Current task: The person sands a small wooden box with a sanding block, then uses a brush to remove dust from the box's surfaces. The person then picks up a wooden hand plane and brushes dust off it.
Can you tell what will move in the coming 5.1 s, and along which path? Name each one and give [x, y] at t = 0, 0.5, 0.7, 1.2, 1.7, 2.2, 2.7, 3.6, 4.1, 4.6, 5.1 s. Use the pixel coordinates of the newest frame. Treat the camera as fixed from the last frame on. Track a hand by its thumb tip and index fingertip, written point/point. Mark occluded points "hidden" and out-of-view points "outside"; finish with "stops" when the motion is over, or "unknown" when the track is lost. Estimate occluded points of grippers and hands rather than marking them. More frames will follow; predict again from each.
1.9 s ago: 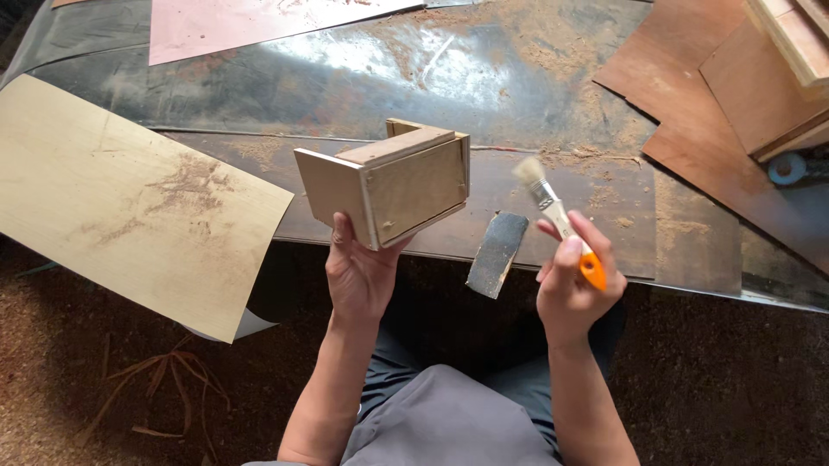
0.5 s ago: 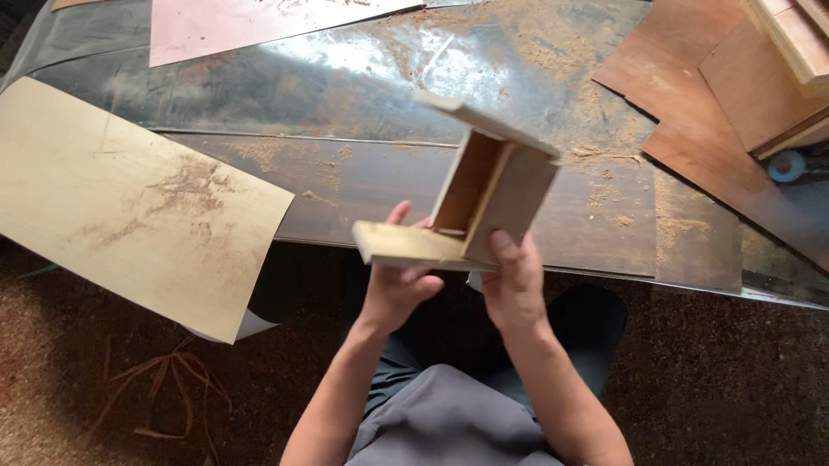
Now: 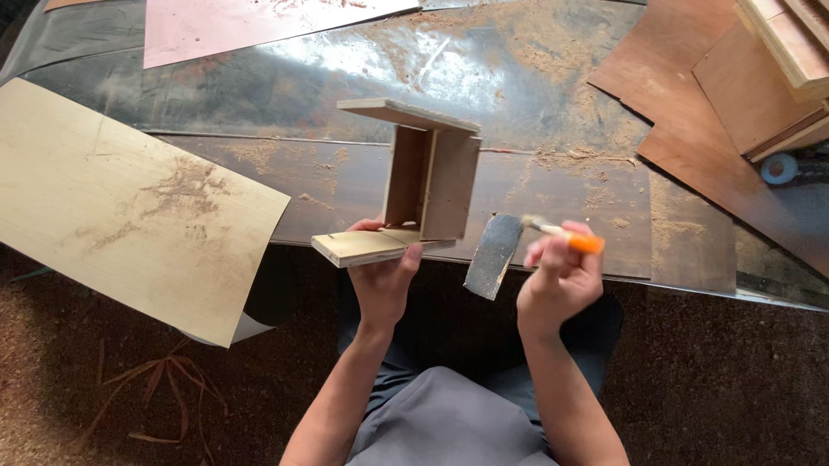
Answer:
small wooden box: [412, 184] [407, 192] [395, 193] [398, 193] [403, 195] [408, 198] [408, 197] [403, 204] [412, 211] [414, 214] [401, 209]
brush with orange-tipped handle: [562, 234] [503, 259] [535, 237] [542, 234] [546, 217] [545, 213] [534, 203] [562, 188] [566, 192] [565, 190] [553, 227]
left hand: [418, 247]/[380, 221] [421, 251]/[376, 231] [416, 253]/[369, 233] [414, 254]/[370, 234] [415, 255]/[375, 234] [417, 258]/[379, 237] [417, 259]/[380, 238] [410, 266]/[370, 244] [420, 269]/[378, 247] [426, 271]/[381, 248] [416, 265]/[371, 245]
right hand: [549, 244]/[559, 227] [529, 267]/[508, 250] [552, 239]/[535, 226] [557, 240]/[541, 224] [565, 230]/[547, 211] [564, 231]/[550, 209] [554, 226]/[540, 204] [558, 205]/[559, 181] [567, 199]/[566, 188] [571, 200]/[568, 180] [563, 241]/[558, 224]

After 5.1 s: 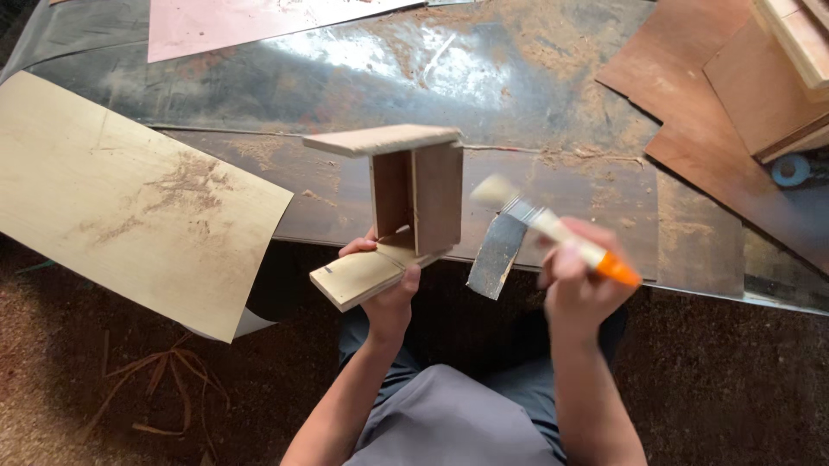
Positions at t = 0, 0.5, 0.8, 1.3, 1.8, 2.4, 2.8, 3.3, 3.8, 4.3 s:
small wooden box: [402, 207] [381, 207] [386, 206] [400, 204] [432, 208] [432, 207] [429, 211] [434, 210] stops
brush with orange-tipped handle: [557, 229] [508, 276] [545, 250] [561, 259] [584, 217] [591, 199] [550, 224] [537, 254] [537, 261] [505, 274]
left hand: [417, 265]/[371, 243] [403, 266]/[358, 244] [406, 270]/[360, 244] [377, 267]/[366, 234] [365, 237]/[415, 229] [355, 229]/[416, 227] [351, 231]/[417, 232] [353, 230]/[420, 232] stops
right hand: [568, 243]/[562, 226] [518, 289]/[513, 270] [549, 264]/[546, 246] [567, 267]/[562, 255] [591, 234]/[579, 218] [613, 211]/[596, 202] [565, 224]/[555, 224] [542, 254]/[560, 250] [546, 263]/[554, 252] [511, 284]/[526, 275]

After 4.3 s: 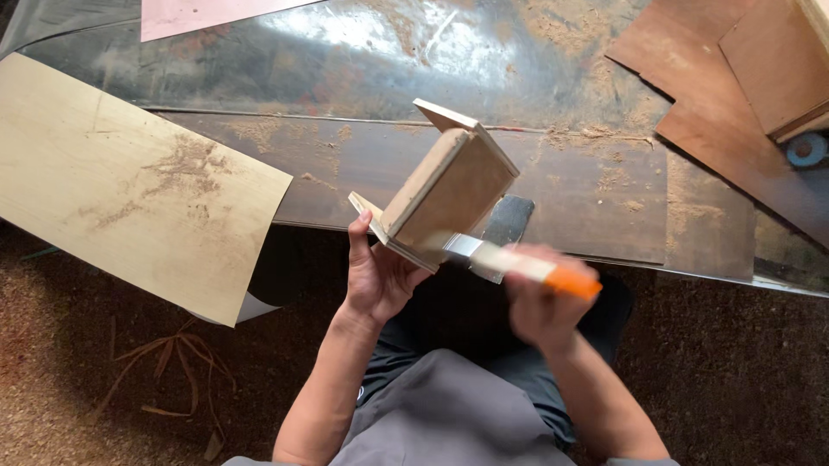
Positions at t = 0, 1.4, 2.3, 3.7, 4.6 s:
small wooden box: [440, 192] [445, 190] [434, 198] [393, 230] [395, 235]
brush with orange-tipped handle: [510, 263] [507, 302] [598, 204] [571, 253] [582, 215]
left hand: [357, 212]/[427, 215] [371, 224]/[430, 225] [360, 223]/[417, 218] [337, 229]/[351, 170] [337, 230]/[357, 170]
right hand: [516, 273]/[532, 265] [524, 312]/[529, 294] [620, 215]/[606, 222] [596, 256]/[577, 258] [609, 208]/[586, 227]

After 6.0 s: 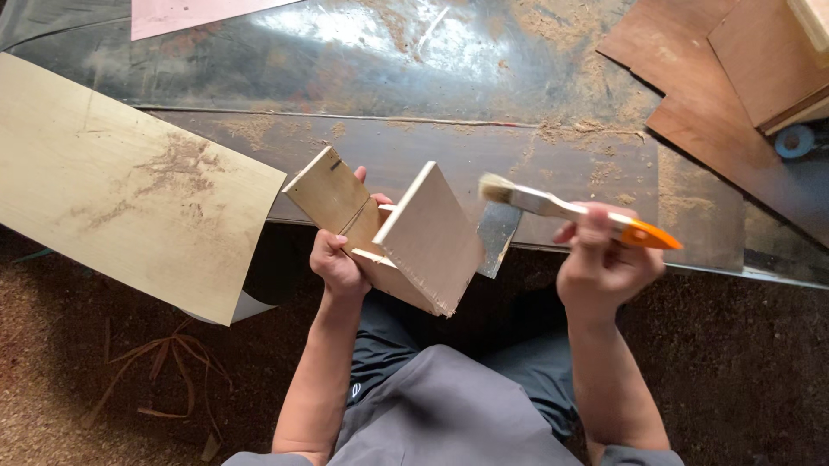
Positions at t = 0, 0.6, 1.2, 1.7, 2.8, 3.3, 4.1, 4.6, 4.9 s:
small wooden box: [399, 237] [404, 240] [408, 243] [407, 242] [408, 244] [409, 224] [414, 204] stops
brush with orange-tipped handle: [576, 214] [582, 246] [557, 298] [555, 267] [552, 281] [605, 220] [478, 260] [485, 279] [564, 210]
left hand: [339, 236]/[362, 173] [345, 236]/[366, 173] [353, 239]/[376, 176] [355, 238]/[377, 178] [358, 239]/[380, 177] [353, 226]/[370, 181] [387, 237]/[354, 201] [377, 241]/[356, 209] [373, 239]/[356, 207]
right hand: [597, 212]/[577, 220] [616, 251]/[588, 250] [594, 304]/[579, 305] [591, 281]/[569, 276] [590, 284]/[564, 283] [635, 242]/[614, 220] [500, 253]/[478, 248] [511, 268]/[487, 267] [581, 212]/[557, 208]

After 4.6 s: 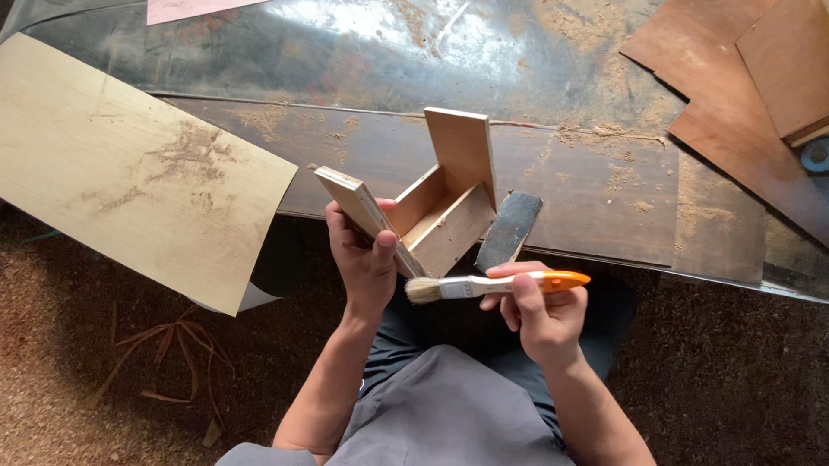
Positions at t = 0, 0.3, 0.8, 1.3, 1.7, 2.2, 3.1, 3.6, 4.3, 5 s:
small wooden box: [425, 207] [425, 207] [421, 206] [414, 203] [430, 194] [416, 194] [411, 192] [411, 192] [399, 192] [410, 194]
brush with orange-tipped handle: [496, 285] [582, 218] [587, 213] [584, 215] [474, 308] [486, 302] [579, 217] [584, 224] [549, 257] [552, 284]
left hand: [387, 242]/[367, 207] [383, 240]/[367, 205] [375, 233]/[360, 194] [350, 211]/[349, 187] [367, 207]/[393, 206] [350, 205]/[387, 199] [334, 204]/[384, 188] [318, 214]/[385, 187] [377, 225]/[371, 191] [389, 230]/[397, 199]
right hand: [524, 276]/[499, 273] [600, 221]/[574, 215] [607, 210]/[581, 209] [610, 223]/[582, 214] [501, 332]/[501, 304] [510, 328]/[507, 306] [600, 236]/[583, 212] [598, 241]/[588, 218] [544, 253]/[559, 242] [565, 312]/[574, 281]

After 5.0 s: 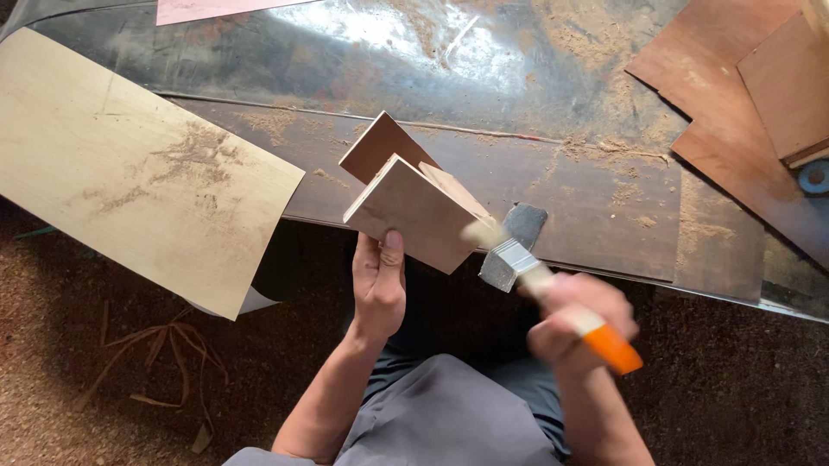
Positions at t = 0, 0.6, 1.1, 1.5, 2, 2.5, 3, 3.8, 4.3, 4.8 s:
small wooden box: [412, 201] [421, 199] [430, 205] [430, 200] [440, 205] [444, 204] [442, 198] [435, 193] [436, 192] [370, 177]
brush with orange-tipped handle: [549, 291] [495, 311] [492, 310] [527, 295] [500, 309] [511, 285] [535, 267] [546, 310] [569, 275] [454, 184]
left hand: [390, 235]/[399, 206] [396, 236]/[409, 207] [405, 235]/[423, 209] [405, 234]/[424, 207] [411, 232]/[430, 200] [416, 244]/[427, 206] [436, 246]/[446, 219] [419, 244]/[422, 211] [400, 249]/[409, 219] [356, 232]/[355, 204]
right hand: [562, 318]/[570, 289] [513, 329]/[508, 298] [513, 333]/[512, 304] [546, 318]/[539, 286] [517, 328]/[515, 299] [535, 312]/[542, 275] [556, 291]/[552, 251] [562, 340]/[562, 299] [570, 310]/[589, 280] [450, 204]/[453, 175]

